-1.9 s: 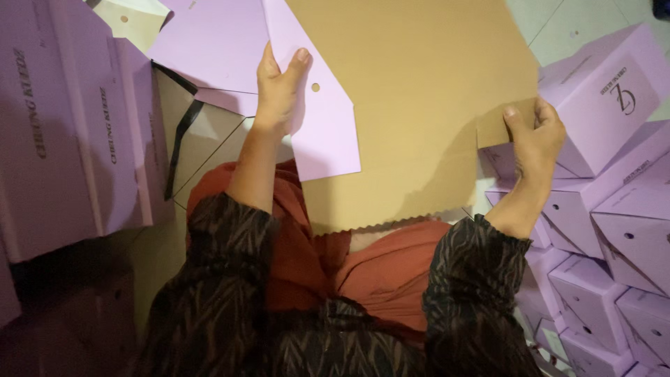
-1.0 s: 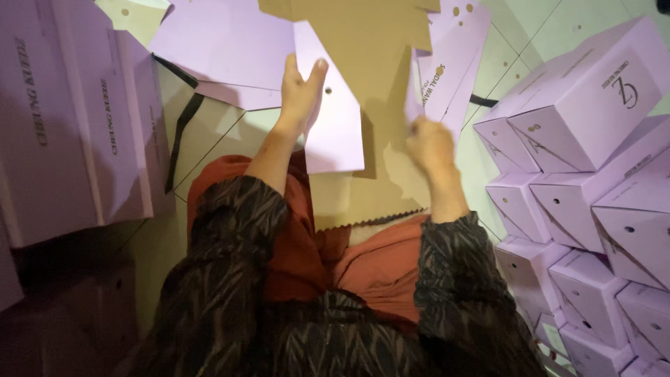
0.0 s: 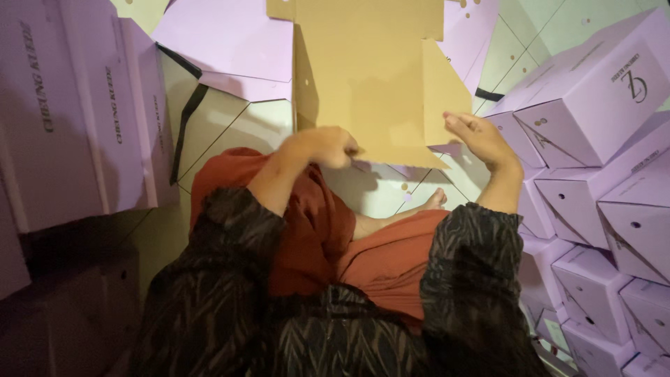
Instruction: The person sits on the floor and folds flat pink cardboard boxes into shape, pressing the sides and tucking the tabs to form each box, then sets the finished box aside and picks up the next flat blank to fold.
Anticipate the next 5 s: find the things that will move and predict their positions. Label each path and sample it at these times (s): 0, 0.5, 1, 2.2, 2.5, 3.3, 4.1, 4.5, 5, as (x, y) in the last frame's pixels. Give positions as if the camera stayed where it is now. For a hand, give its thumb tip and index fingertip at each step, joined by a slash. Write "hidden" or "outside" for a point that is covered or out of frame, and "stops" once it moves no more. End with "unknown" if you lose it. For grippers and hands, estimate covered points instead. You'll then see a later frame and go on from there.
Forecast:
pink and brown cardboard box blank: (366, 58) (364, 50) (362, 47) (356, 54) (355, 54) (361, 68) (367, 69) (376, 69) (382, 54)
left hand: (342, 163)/(351, 158) (333, 119)/(335, 117) (325, 89)/(329, 77) (325, 168)/(344, 144) (329, 164)/(350, 145) (273, 126)/(307, 108) (291, 126)/(288, 109) (308, 131)/(309, 113) (320, 106)/(319, 88)
right hand: (447, 125)/(446, 118) (419, 128)/(418, 129) (407, 114)/(436, 86) (454, 129)/(447, 109) (430, 124)/(429, 100) (412, 98)/(432, 103) (410, 120)/(425, 115) (378, 143)/(399, 87) (407, 157)/(375, 137)

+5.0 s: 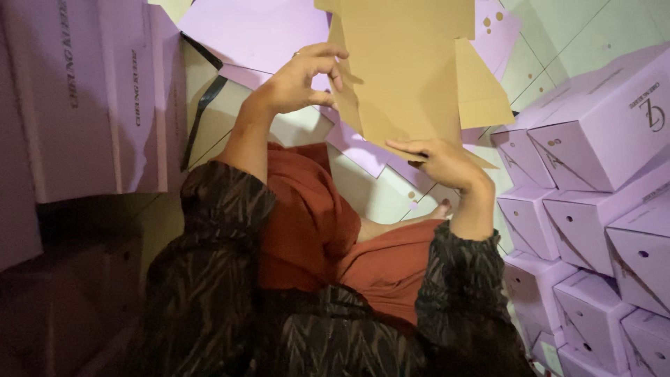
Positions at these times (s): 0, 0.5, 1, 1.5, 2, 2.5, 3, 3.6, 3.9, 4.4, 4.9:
pink and brown cardboard box blank: (400, 61) (405, 55) (394, 67) (394, 73) (397, 72) (399, 75) (398, 75) (409, 86) (395, 84) (396, 89) (376, 102)
left hand: (333, 107)/(335, 89) (353, 91)/(346, 74) (372, 118)/(359, 106) (346, 126)/(350, 118) (349, 104)/(346, 99) (350, 107)/(353, 100) (347, 104)/(356, 96) (301, 41)/(298, 8) (296, 50)/(294, 39) (286, 34)/(298, 36) (274, 19)/(284, 21)
right hand: (416, 165)/(385, 142) (442, 157)/(421, 134) (369, 177)/(357, 170) (490, 127)/(504, 101) (449, 128)/(457, 117) (444, 118)/(461, 115) (442, 125)/(456, 119) (502, 130)/(516, 122) (504, 135)/(520, 129) (540, 137)/(554, 145) (487, 148)/(495, 140)

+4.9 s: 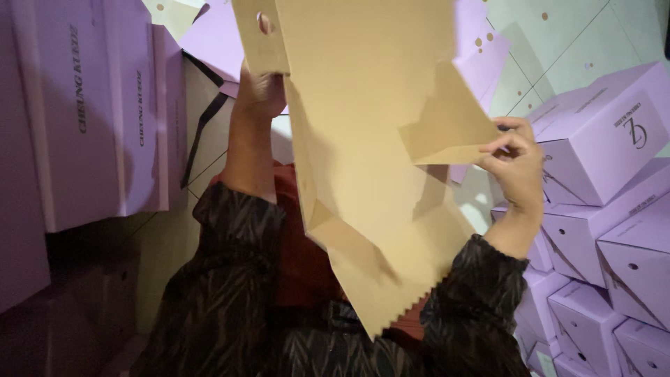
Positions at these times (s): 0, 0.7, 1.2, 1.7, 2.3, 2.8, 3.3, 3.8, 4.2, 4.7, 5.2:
pink and brown cardboard box blank: (372, 115) (355, 116) (393, 99) (382, 135) (377, 153) (382, 154) (379, 153) (371, 156) (382, 134) (416, 73) (413, 53)
left hand: (272, 36)/(281, 37) (280, 22)/(285, 6) (276, 22)/(256, 1) (319, 63)/(304, 22) (321, 87)/(310, 31) (327, 90)/(299, 20) (316, 91)/(328, 26) (313, 49)/(325, 57) (272, 24)/(278, 24) (300, 29)/(292, 22) (324, 38)/(309, 27)
right hand: (480, 161)/(487, 153) (461, 171)/(467, 158) (595, 186)/(583, 172) (497, 138)/(491, 116) (443, 130)/(445, 108) (455, 136)/(515, 104) (464, 130)/(474, 96) (455, 128)/(455, 106) (556, 131)/(541, 115) (541, 132)/(539, 124) (423, 131)/(442, 110)

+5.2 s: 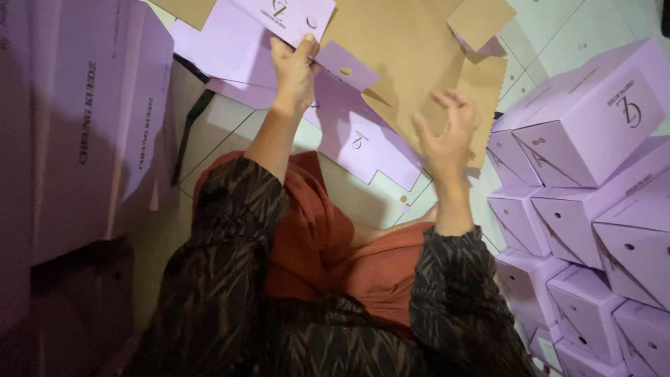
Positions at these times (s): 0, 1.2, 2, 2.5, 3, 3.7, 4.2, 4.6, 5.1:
pink and brown cardboard box blank: (403, 42) (398, 47) (342, 71) (370, 76) (365, 78) (365, 78) (371, 81) (367, 73) (369, 75)
left hand: (312, 30)/(296, 19) (368, 70)/(369, 72) (320, 104)/(308, 66) (203, 82)/(165, 50) (208, 79)/(174, 36) (340, 162)/(367, 149) (356, 163)/(355, 155) (362, 136)/(344, 128) (363, 128)/(362, 117)
right hand: (416, 121)/(435, 99) (400, 100)/(361, 94) (411, 106)/(390, 97) (446, 75)/(446, 71) (403, 130)/(415, 96) (406, 167)/(406, 123) (396, 193)/(378, 154) (385, 158)/(384, 155) (383, 157)/(390, 150)

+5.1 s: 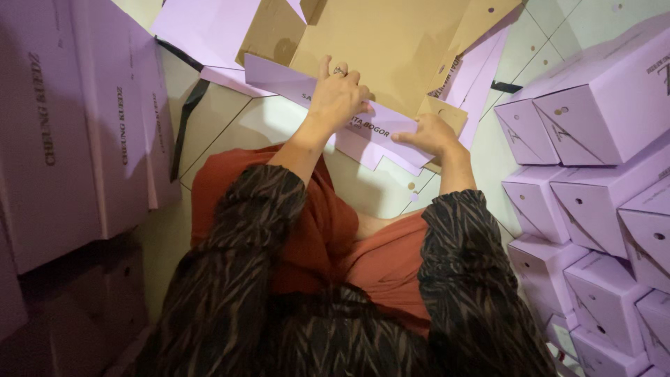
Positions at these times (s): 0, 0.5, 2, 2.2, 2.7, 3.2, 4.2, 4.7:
pink and brown cardboard box blank: (377, 52) (372, 34) (367, 19) (387, 21) (445, 34) (444, 35) (448, 38) (439, 39)
left hand: (373, 110)/(371, 98) (371, 107)/(376, 93) (375, 88)/(354, 85) (380, 103)/(364, 100) (376, 116)/(374, 99) (357, 83)/(361, 83) (368, 99)/(375, 91) (361, 88)/(357, 78)
right hand: (393, 140)/(401, 132) (424, 129)/(418, 119) (409, 108)/(411, 84) (400, 116)/(404, 95) (391, 155)/(395, 112) (397, 114)/(392, 106) (394, 106)/(400, 93) (383, 106)/(398, 79)

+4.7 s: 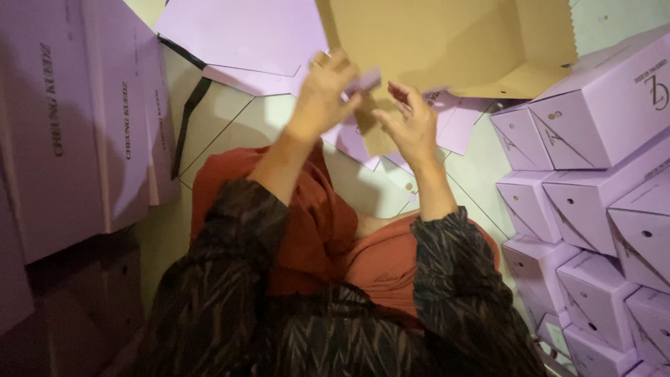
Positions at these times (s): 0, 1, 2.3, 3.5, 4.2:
pink and brown cardboard box blank: (434, 44) (426, 47) (425, 53) (428, 55) (426, 59)
left hand: (359, 91)/(355, 81) (357, 125)/(343, 119) (363, 114)/(355, 113) (361, 103)/(355, 105) (361, 107)/(356, 115)
right hand: (379, 109)/(395, 83) (384, 109)/(391, 101) (366, 121)/(363, 126) (367, 130)/(364, 129) (369, 127)/(364, 128)

